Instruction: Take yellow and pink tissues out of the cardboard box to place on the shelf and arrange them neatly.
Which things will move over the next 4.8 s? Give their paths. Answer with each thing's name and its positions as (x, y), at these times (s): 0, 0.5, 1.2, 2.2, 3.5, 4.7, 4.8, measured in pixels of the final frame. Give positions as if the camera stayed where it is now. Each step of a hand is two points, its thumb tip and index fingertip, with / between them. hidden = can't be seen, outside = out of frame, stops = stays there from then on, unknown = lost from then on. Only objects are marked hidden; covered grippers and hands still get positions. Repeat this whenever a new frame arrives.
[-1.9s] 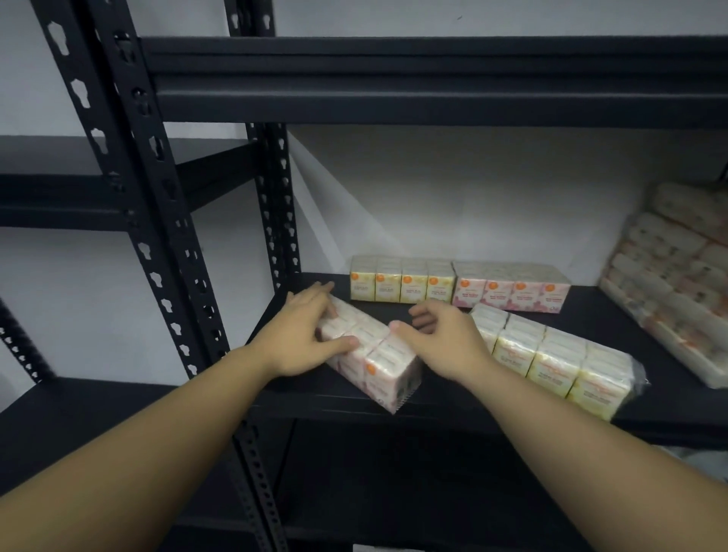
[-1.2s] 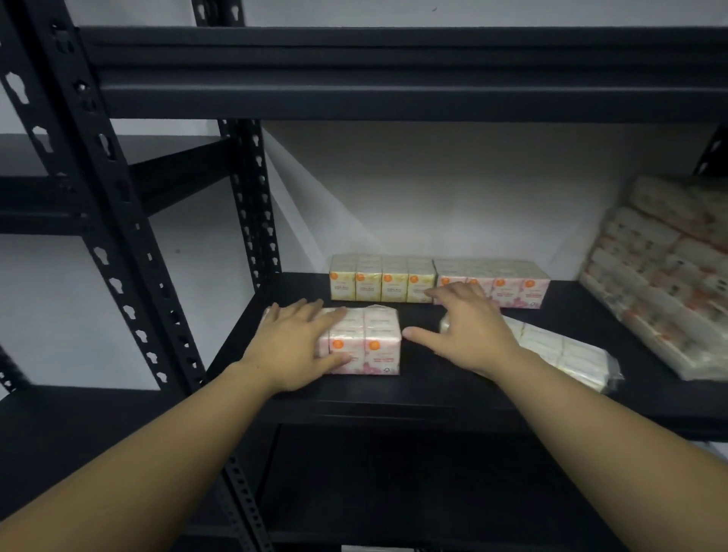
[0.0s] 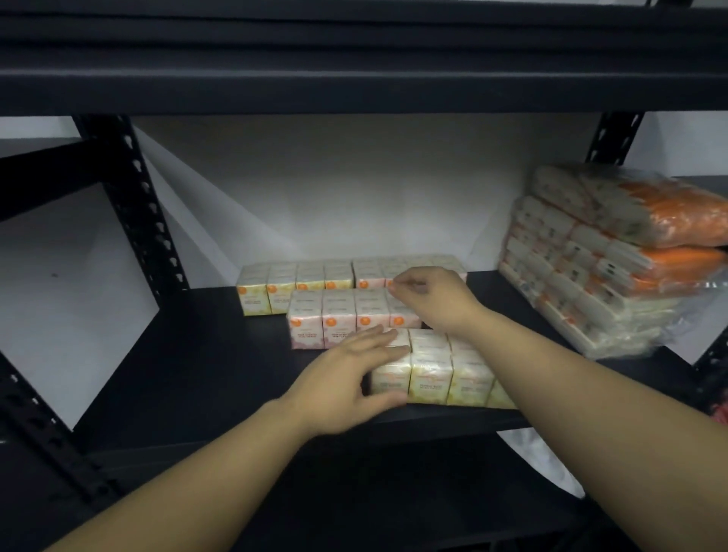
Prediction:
pink tissue multipack: (355, 318) (339, 315) (409, 313) (418, 307) (412, 312) stops
yellow tissue multipack: (448, 368) (308, 368) (303, 362) (303, 364) (290, 364) (294, 326) (308, 327)
left hand: (405, 387)/(408, 340) (259, 392)/(267, 351) (303, 379)/(305, 342) (303, 379)/(306, 343) (247, 364)/(226, 339) (296, 286)/(272, 230) (316, 301)/(276, 233)
right hand: (389, 284)/(390, 282) (324, 300)/(326, 286) (380, 298)/(379, 290) (392, 312)/(408, 280) (347, 364)/(370, 342) (311, 277)/(325, 243) (314, 241)/(328, 203)

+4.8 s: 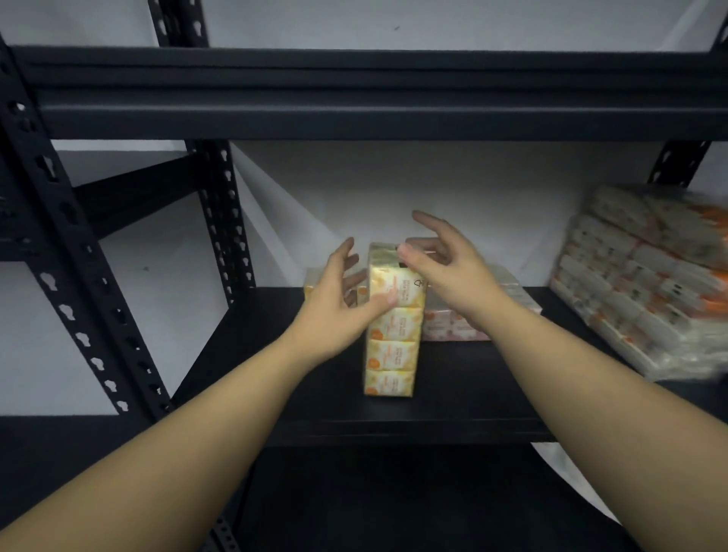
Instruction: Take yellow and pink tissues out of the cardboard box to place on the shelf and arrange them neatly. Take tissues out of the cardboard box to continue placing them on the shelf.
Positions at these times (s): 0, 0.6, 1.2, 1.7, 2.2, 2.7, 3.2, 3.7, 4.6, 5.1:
pink tissue multipack: (472, 322) (472, 322) (472, 322) (472, 322) (472, 322) (481, 309) (492, 302) (484, 310) stops
yellow tissue multipack: (394, 322) (391, 354) (366, 348) (367, 316) (370, 313) (370, 308) (387, 303) (359, 301) stops
left hand: (398, 300)/(357, 239) (359, 365)/(358, 326) (377, 364)/(368, 313) (377, 325)/(368, 287) (377, 323)/(352, 278) (363, 326)/(344, 291) (363, 326)/(346, 292) (377, 390)/(352, 346) outside outside
right hand: (397, 247)/(407, 214) (433, 347)/(435, 330) (447, 372)/(454, 349) (446, 369)/(455, 350) (455, 354)/(474, 324) (457, 329)/(469, 296) (454, 327)/(466, 296) (449, 384)/(466, 343) outside outside

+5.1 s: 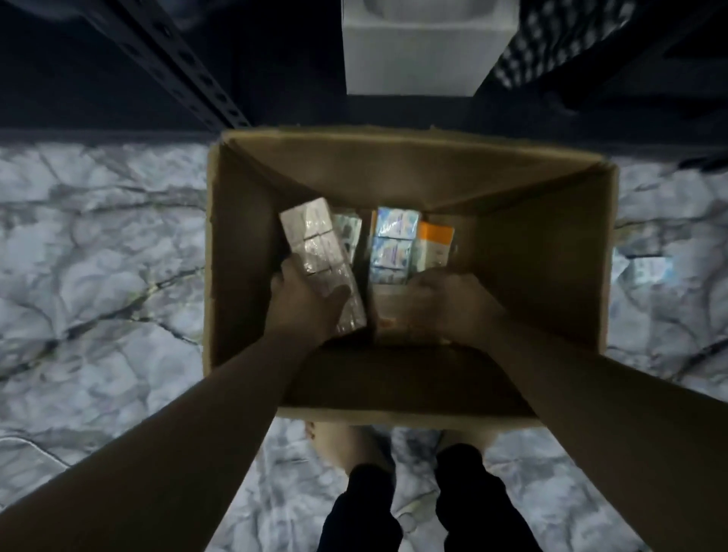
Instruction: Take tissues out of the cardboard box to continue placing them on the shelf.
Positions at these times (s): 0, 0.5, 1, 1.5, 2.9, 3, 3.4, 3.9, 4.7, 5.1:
pink tissue multipack: (323, 266) (354, 272) (345, 281) (362, 249) hidden hidden hidden hidden hidden hidden
left hand: (345, 291)/(301, 259) (352, 290)/(326, 277) (349, 295)/(332, 290) (347, 307)/(336, 234) unknown
right hand: (396, 314)/(405, 282) (396, 340)/(404, 304) (400, 344)/(411, 291) unknown

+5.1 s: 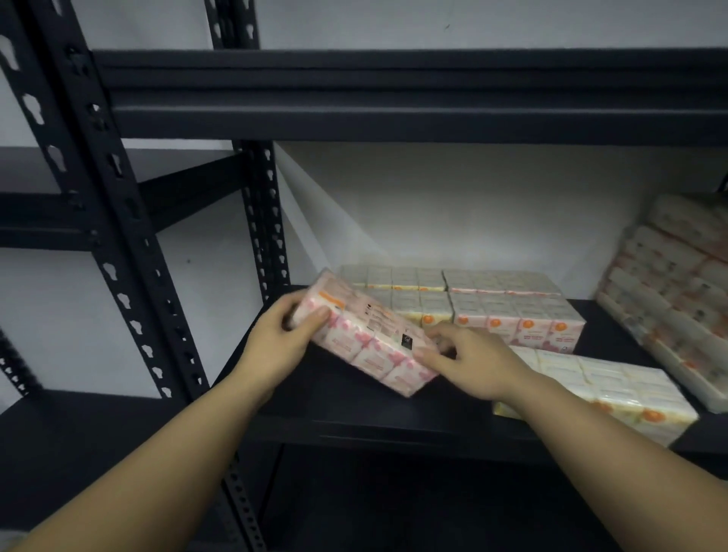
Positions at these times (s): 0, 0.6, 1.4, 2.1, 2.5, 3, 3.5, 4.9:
pink tissue multipack: (366, 332) (418, 329) (376, 380) (354, 418) (372, 406) (377, 381) (381, 366) (480, 340)
yellow tissue multipack: (597, 394) (597, 394) (597, 394) (597, 394) (597, 394) (597, 394) (594, 399) (495, 399)
left hand: (327, 311)/(321, 297) (409, 368)/(403, 299) (357, 399)/(362, 349) (352, 375)/(367, 347) (335, 358)/(339, 342) (368, 383)/(351, 344) (394, 370)/(383, 325) (468, 406)/(463, 359)
right hand: (413, 348)/(421, 331) (440, 272)/(437, 258) (430, 397)/(431, 363) (352, 398)/(365, 345) (374, 397)/(406, 335) (407, 350)/(427, 333) (521, 378)/(528, 344) (466, 372)/(498, 333)

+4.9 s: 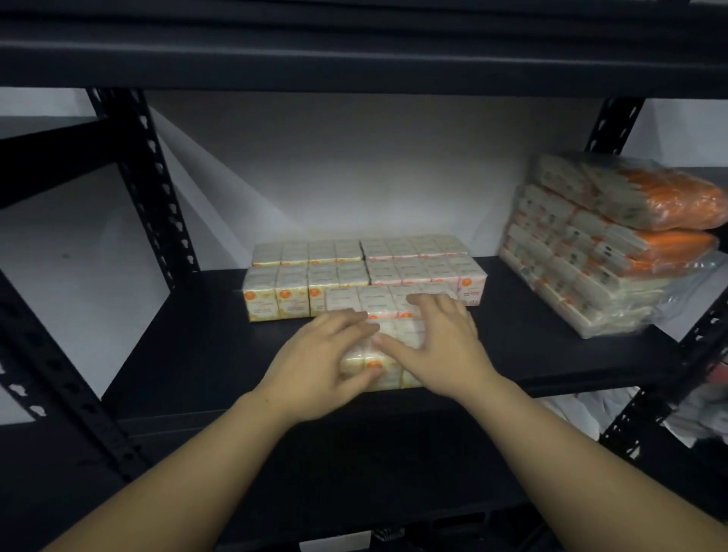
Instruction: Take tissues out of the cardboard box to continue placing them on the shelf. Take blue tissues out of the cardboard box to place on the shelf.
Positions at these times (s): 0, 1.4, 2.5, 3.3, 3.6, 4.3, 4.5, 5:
pink tissue multipack: (389, 303) (442, 312) (439, 311) hidden hidden hidden hidden hidden
yellow tissue multipack: (392, 355) (283, 351) (306, 318) hidden hidden hidden hidden hidden
left hand: (380, 367)/(375, 324) (320, 362)/(311, 325) (327, 351)/(323, 307) outside outside outside outside outside
right hand: (375, 335)/(407, 294) (414, 329)/(422, 287) (414, 343)/(424, 300) outside outside outside outside outside

